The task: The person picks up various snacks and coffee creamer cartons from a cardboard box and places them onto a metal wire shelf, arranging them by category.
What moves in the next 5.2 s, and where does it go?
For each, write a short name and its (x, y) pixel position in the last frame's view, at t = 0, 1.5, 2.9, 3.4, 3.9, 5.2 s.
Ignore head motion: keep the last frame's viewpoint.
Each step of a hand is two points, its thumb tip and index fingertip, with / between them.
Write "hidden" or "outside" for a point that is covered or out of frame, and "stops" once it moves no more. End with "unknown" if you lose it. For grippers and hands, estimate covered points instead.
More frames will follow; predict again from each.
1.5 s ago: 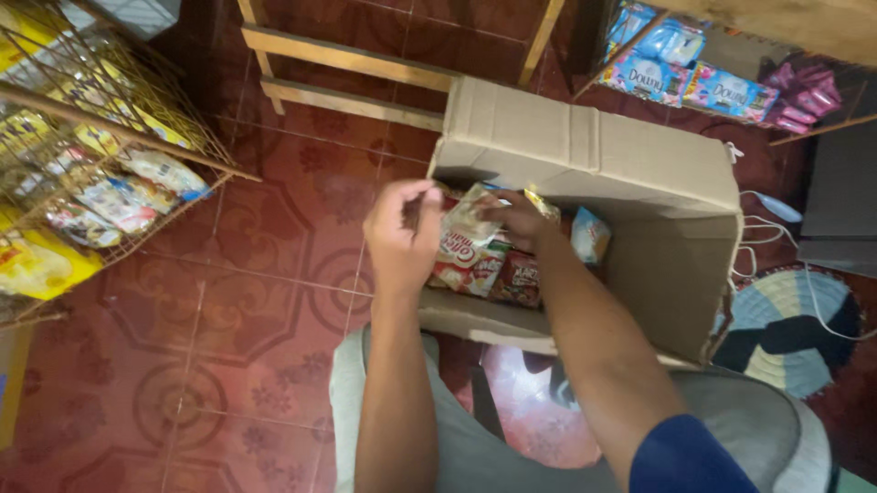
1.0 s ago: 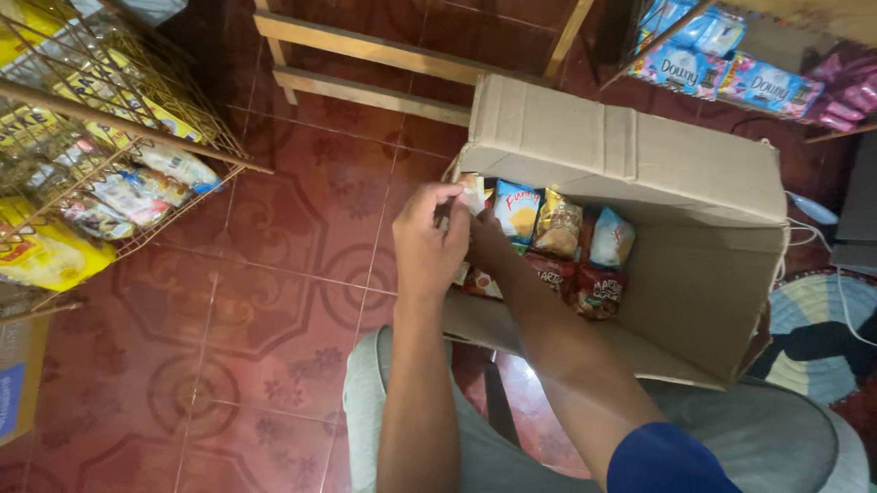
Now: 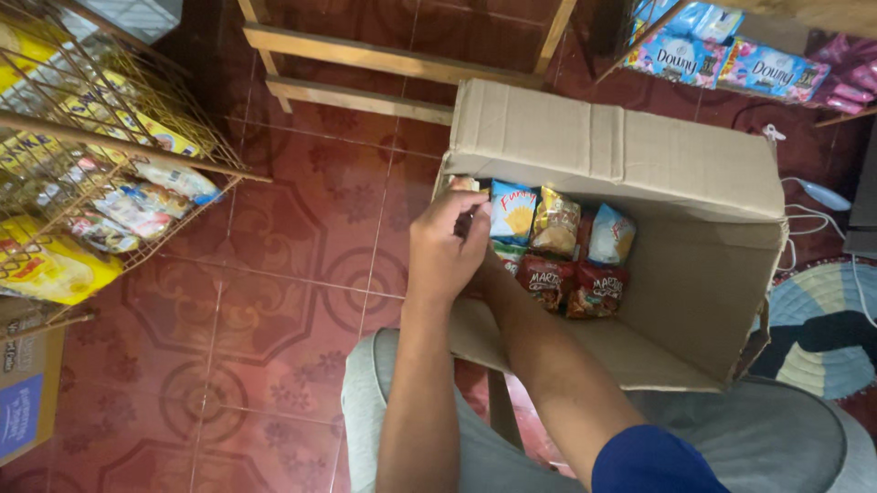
cream and red Coffee-mate pouch: (463, 189) (438, 225) stops
left hand: (487, 209)/(482, 197) (581, 254)/(598, 227) outside outside outside outside
right hand: (485, 215)/(478, 211) (642, 282)/(623, 229) (865, 237)/(827, 200) outside outside outside

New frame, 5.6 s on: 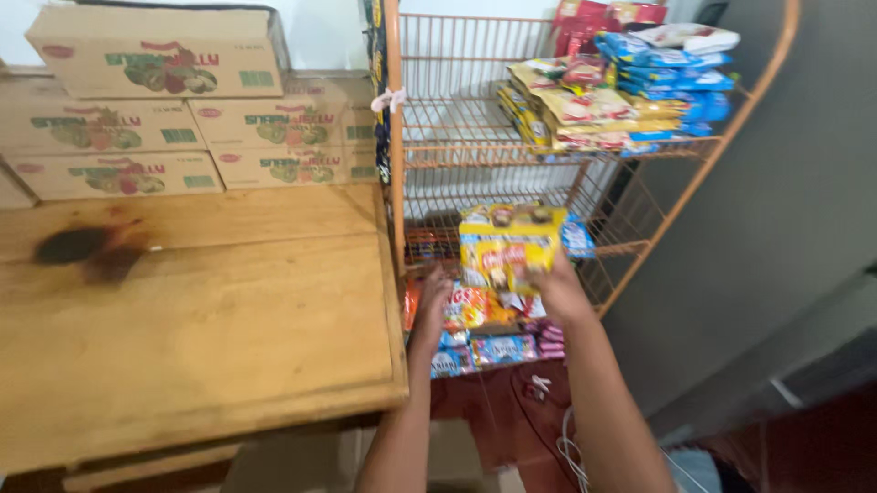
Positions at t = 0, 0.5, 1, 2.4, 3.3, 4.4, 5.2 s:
yellow Champion sachet pack: (510, 249) outside outside outside outside stops
left hand: (454, 292)/(442, 270) outside/(395, 487) outside outside outside/(401, 492) (502, 241)/(493, 233) (500, 238)/(483, 232)
right hand: (517, 278)/(527, 243) outside outside outside outside/(394, 477) (511, 259)/(515, 244) (491, 281)/(498, 244)

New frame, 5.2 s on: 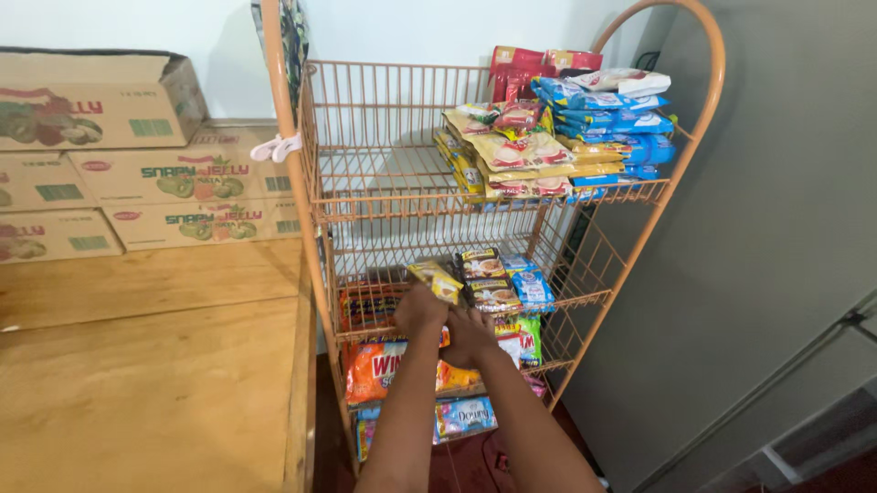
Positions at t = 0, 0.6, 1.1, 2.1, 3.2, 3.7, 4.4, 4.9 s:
small yellow sachet bundle: (437, 281) outside outside outside outside outside outside outside
left hand: (440, 302)/(421, 296) outside outside outside outside outside outside outside
right hand: (432, 355)/(439, 309) outside outside outside outside outside outside outside

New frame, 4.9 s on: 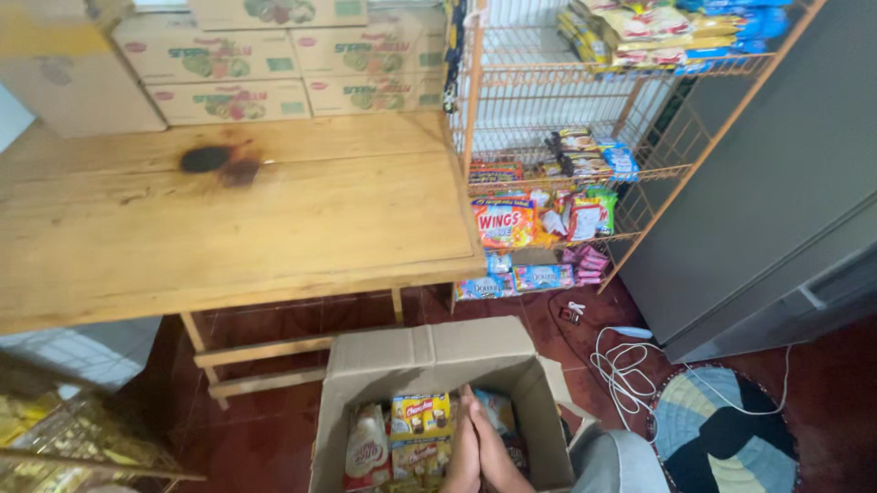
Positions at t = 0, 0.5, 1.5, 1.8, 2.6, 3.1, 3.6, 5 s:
brown Energen sachet bundle: (578, 153) (578, 153) (578, 153) (570, 153) (574, 157) (582, 153) (588, 150) (387, 235)
blue Bear Brand sachet bundle: (618, 159) (618, 159) (618, 159) (604, 147) (603, 148) (608, 149) (612, 136) (501, 302)
left hand: (460, 403)/(465, 389) (471, 394)/(484, 387) (580, 151)/(564, 166) (582, 156)/(561, 170) (582, 158)/(559, 161) (590, 156)/(569, 151) (591, 166)/(574, 154) (386, 264)/(357, 231)
right hand: (476, 402)/(464, 389) (488, 394)/(481, 381) (588, 163)/(604, 159) (600, 152)/(620, 149) (592, 153)/(633, 148) (606, 153)/(628, 142) (607, 156)/(624, 147) (498, 337)/(498, 304)

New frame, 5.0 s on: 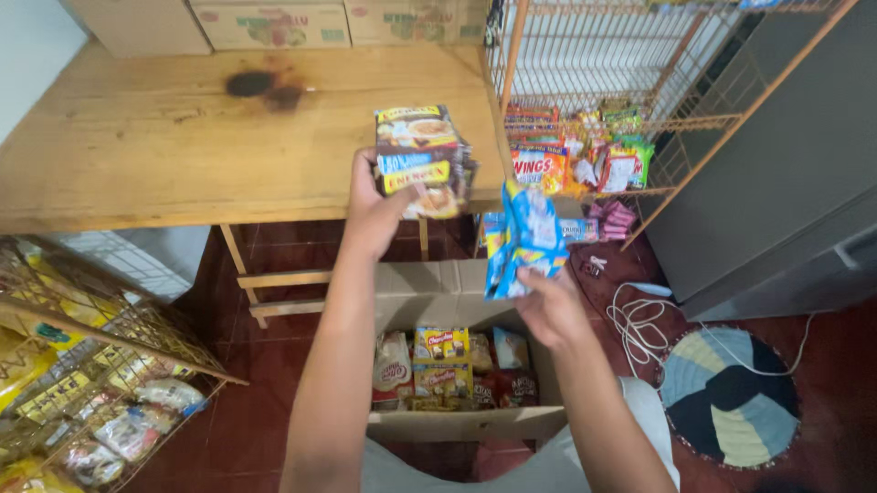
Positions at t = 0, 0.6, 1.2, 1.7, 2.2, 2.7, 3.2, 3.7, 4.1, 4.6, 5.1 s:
brown Energen sachet bundle: (419, 162) (397, 176) stops
blue Bear Brand sachet bundle: (526, 241) (474, 329) (467, 337) (466, 331) (459, 343) (464, 349) (473, 353) (515, 342) (518, 348) (503, 352) (494, 344)
left hand: (416, 192)/(390, 157) (472, 338)/(477, 331) (456, 343)/(449, 317) (452, 349)/(444, 323) (446, 362)/(436, 334) (439, 363)/(437, 337) (471, 366)/(467, 336) (471, 352)/(465, 337) (487, 358)/(492, 346) (509, 363)/(502, 349) (488, 339)/(476, 330)
right hand: (521, 271)/(524, 241) (485, 361)/(481, 327) (492, 389)/(481, 383) (497, 449)/(495, 445) (493, 402)/(492, 383) (507, 370)/(503, 362) (495, 333)/(490, 332) (535, 331)/(531, 318) (539, 329)/(530, 313) (518, 327)/(514, 318) (512, 325)/(497, 323)

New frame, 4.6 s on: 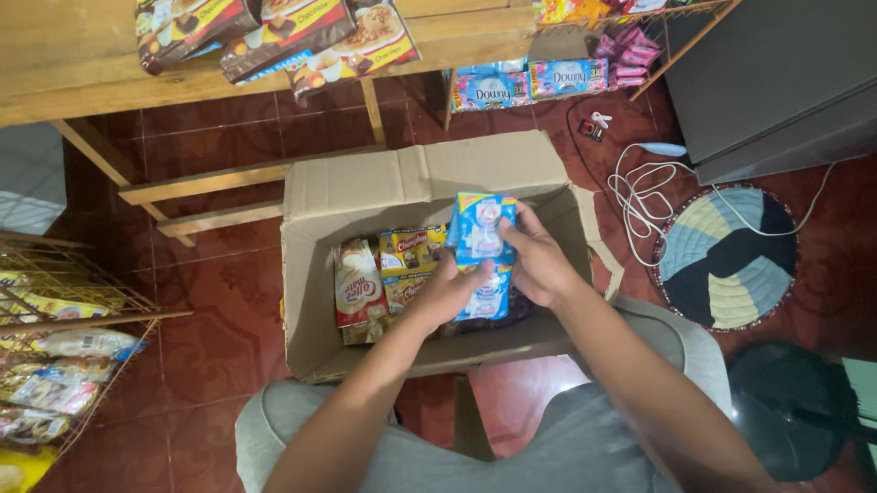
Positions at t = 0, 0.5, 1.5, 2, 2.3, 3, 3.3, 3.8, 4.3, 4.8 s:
blue Bear Brand sachet bundle: (484, 255) (472, 245) (466, 255) (470, 255) (469, 234) (473, 207) (473, 211) (476, 219) (486, 271) (478, 287)
left hand: (492, 267)/(482, 249) (464, 239)/(447, 228) (454, 249)/(445, 242) (450, 236)/(457, 244) (451, 215)/(446, 219) (440, 193)/(456, 191) (450, 202)/(464, 199) (450, 212)/(464, 217) (472, 270)/(477, 286) (462, 305)/(451, 307)
right hand: (503, 221)/(496, 209) (494, 219)/(475, 218) (479, 231)/(468, 233) (480, 228)/(466, 232) (483, 208)/(466, 212) (486, 185)/(472, 183) (486, 188)/(474, 184) (487, 197)/(476, 195) (486, 256)/(480, 250) (482, 279)/(480, 276)

